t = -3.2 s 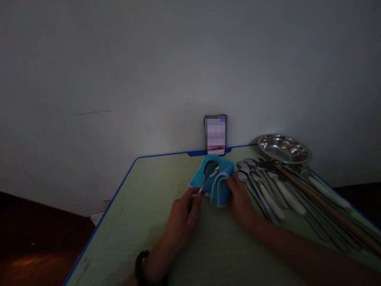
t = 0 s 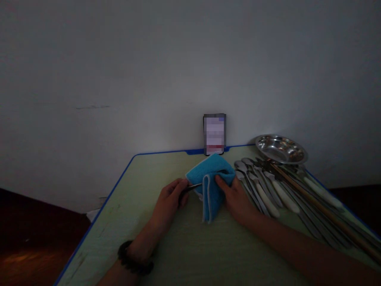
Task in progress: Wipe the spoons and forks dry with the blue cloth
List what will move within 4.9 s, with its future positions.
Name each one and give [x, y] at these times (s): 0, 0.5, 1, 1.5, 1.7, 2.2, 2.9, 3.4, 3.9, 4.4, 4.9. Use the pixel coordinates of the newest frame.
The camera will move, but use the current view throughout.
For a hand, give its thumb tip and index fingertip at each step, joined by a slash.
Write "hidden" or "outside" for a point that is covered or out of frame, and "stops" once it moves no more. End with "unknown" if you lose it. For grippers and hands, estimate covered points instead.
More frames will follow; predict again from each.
blue cloth: [211, 182] [211, 188] [212, 186] [217, 180] [215, 178] [203, 186] [208, 186] stops
metal spoon: [198, 185] [204, 178] [204, 183] [198, 177] [201, 181] [209, 179] [202, 197] hidden hidden hidden [209, 182]
left hand: [188, 180]/[191, 191] [194, 186]/[197, 183] [198, 191]/[198, 194] [194, 191]/[196, 198] [195, 193]/[195, 207] [198, 195]/[193, 212] [203, 205]/[195, 222] [201, 206]/[193, 223] [202, 203]/[194, 221] [198, 197]/[193, 214] [198, 193]/[192, 213]
right hand: [218, 177]/[218, 169] [218, 176]/[215, 172] [225, 173]/[220, 168] [233, 168]/[219, 165] [230, 169]/[219, 168] [210, 184]/[209, 174] [216, 179]/[216, 172] [220, 173]/[214, 177] [216, 177]/[214, 175] [220, 174]/[216, 180] [219, 176]/[215, 172]

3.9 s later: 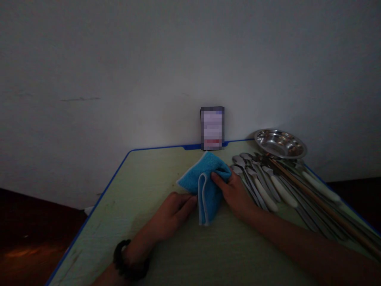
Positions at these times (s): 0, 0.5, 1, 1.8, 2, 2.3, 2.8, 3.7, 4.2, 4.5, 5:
blue cloth: [206, 184] [205, 180] [205, 181] [205, 184] [205, 185] [205, 185] [208, 167] [222, 133] [212, 133] [221, 135] [223, 138]
metal spoon: hidden hidden [206, 178] [202, 181] [202, 181] [202, 185] [211, 165] [216, 147] [212, 136] [217, 135] [218, 139]
left hand: [199, 199]/[190, 217] [194, 193]/[189, 211] [195, 189]/[189, 209] [199, 191]/[189, 210] [198, 192]/[188, 209] [201, 198]/[195, 212] [206, 186]/[204, 203] [211, 159]/[214, 167] [212, 154]/[213, 162] [219, 153]/[220, 166] [222, 158]/[225, 172]
right hand: [213, 173]/[212, 171] [217, 170]/[213, 176] [216, 172]/[212, 168] [211, 182]/[211, 169] [212, 182]/[211, 171] [213, 172]/[210, 170] [215, 158]/[213, 151] [225, 124]/[224, 123] [214, 125]/[213, 123] [220, 126]/[217, 121] [221, 126]/[218, 125]

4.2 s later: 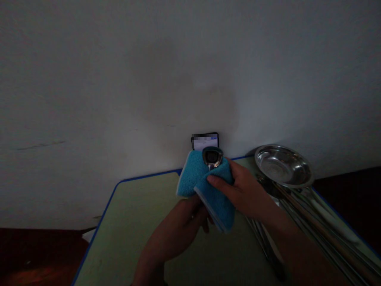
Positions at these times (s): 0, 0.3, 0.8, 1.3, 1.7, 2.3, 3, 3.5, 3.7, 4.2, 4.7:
blue cloth: [208, 186] [221, 194] [224, 204] [215, 189] [213, 199] [212, 186] [215, 207] [215, 211] [214, 211] [214, 213] [216, 186]
metal spoon: [210, 181] [215, 183] [216, 191] [210, 203] [209, 203] [208, 207] [217, 234] [213, 237] [210, 236] [210, 228] [209, 196]
left hand: [211, 211]/[214, 223] [220, 215]/[223, 231] [224, 226]/[229, 241] [212, 232]/[203, 259] [211, 244]/[208, 259] [209, 239]/[200, 274] [192, 202]/[193, 200] [195, 203]/[197, 201] [193, 199]/[193, 201] [188, 197]/[188, 195] [198, 210]/[195, 216]
right hand: [210, 178]/[209, 167] [218, 185]/[214, 169] [220, 189]/[215, 178] [219, 169]/[219, 162] [218, 176]/[217, 177] [221, 170]/[218, 162] [205, 193]/[209, 182] [202, 201]/[205, 188] [202, 204]/[203, 189] [205, 199]/[209, 194] [220, 169]/[221, 162]

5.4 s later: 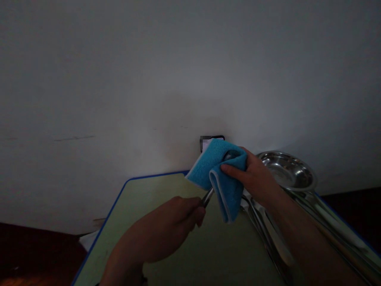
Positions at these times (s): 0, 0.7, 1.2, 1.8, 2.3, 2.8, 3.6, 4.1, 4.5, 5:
blue cloth: [219, 174] [220, 175] [228, 208] [232, 210] [233, 221] [236, 219] [234, 197] [227, 198] [227, 203] [228, 197]
metal spoon: [211, 191] [197, 190] [203, 193] [204, 195] [208, 202] [201, 203] [207, 197] [204, 197] stops
left hand: [204, 209]/[201, 227] [197, 196]/[190, 214] [185, 189]/[177, 209] [189, 195]/[181, 212] [205, 201]/[193, 220] [185, 199]/[177, 217] [200, 203]/[200, 218] [193, 203]/[192, 217] [191, 203]/[192, 217] [194, 205]/[193, 220]
right hand: [222, 166]/[225, 154] [230, 154]/[236, 173] [226, 201]/[214, 185] [224, 199]/[219, 194] [214, 213]/[220, 211] [225, 207]/[219, 204] [221, 184]/[222, 174] [228, 207]/[215, 178] [225, 197]/[213, 186] [223, 189]/[218, 185]

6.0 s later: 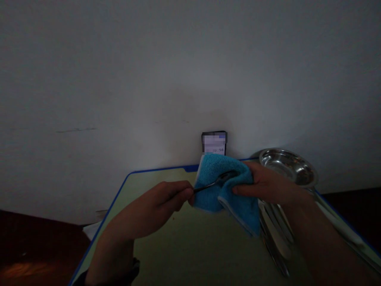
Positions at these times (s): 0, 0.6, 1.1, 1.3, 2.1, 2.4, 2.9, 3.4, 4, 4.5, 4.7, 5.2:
blue cloth: [227, 190] [226, 196] [228, 193] [229, 193] [226, 190] [226, 198] [228, 199] [236, 191] [240, 202] [232, 216] [229, 220] [227, 234]
metal spoon: [207, 186] [203, 189] [205, 186] [204, 188] [206, 186] [206, 189] [206, 189] [209, 182] [212, 197] [205, 198] [203, 202] [205, 216]
left hand: [193, 194]/[190, 207] [193, 192]/[193, 207] [194, 194]/[192, 207] [195, 193]/[195, 207] [194, 192]/[193, 206] [196, 192]/[194, 207] [197, 192]/[196, 206] [189, 191]/[194, 197] [191, 212]/[192, 215] [193, 198]/[194, 207] [197, 208]/[195, 215] [206, 228]/[196, 231]
right hand: [232, 194]/[220, 178] [217, 176]/[217, 181] [226, 188]/[218, 176] [220, 181]/[218, 178] [231, 189]/[220, 176] [218, 191]/[213, 180] [218, 190]/[213, 181] [231, 181]/[224, 175] [233, 199]/[226, 189] [219, 210]/[229, 211] [215, 215]/[226, 215] [210, 233]/[222, 229]

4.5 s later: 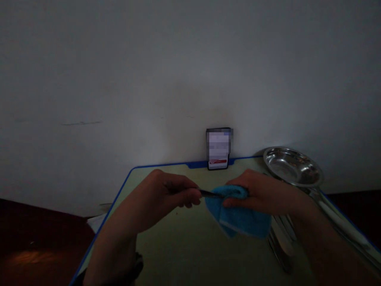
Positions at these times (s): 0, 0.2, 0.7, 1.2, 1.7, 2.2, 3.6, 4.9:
blue cloth: [238, 213] [235, 217] [234, 231] [234, 229] [232, 235] [232, 232] [244, 207] [221, 233]
metal spoon: [212, 195] [210, 198] [211, 212] [212, 204] [210, 213] hidden [220, 191] [202, 219]
left hand: [200, 194]/[200, 203] [204, 204]/[201, 211] [212, 224]/[202, 226] [206, 206]/[204, 210] [206, 214]/[207, 220] [211, 210]/[205, 218] [208, 199]/[197, 213] [203, 223]/[191, 240]
right hand: [225, 207]/[234, 208] [221, 211]/[232, 212] [217, 230]/[228, 226] [227, 219]/[229, 219] [221, 226]/[230, 226] [218, 225]/[223, 219] [243, 200]/[229, 193] [225, 218]/[221, 208]

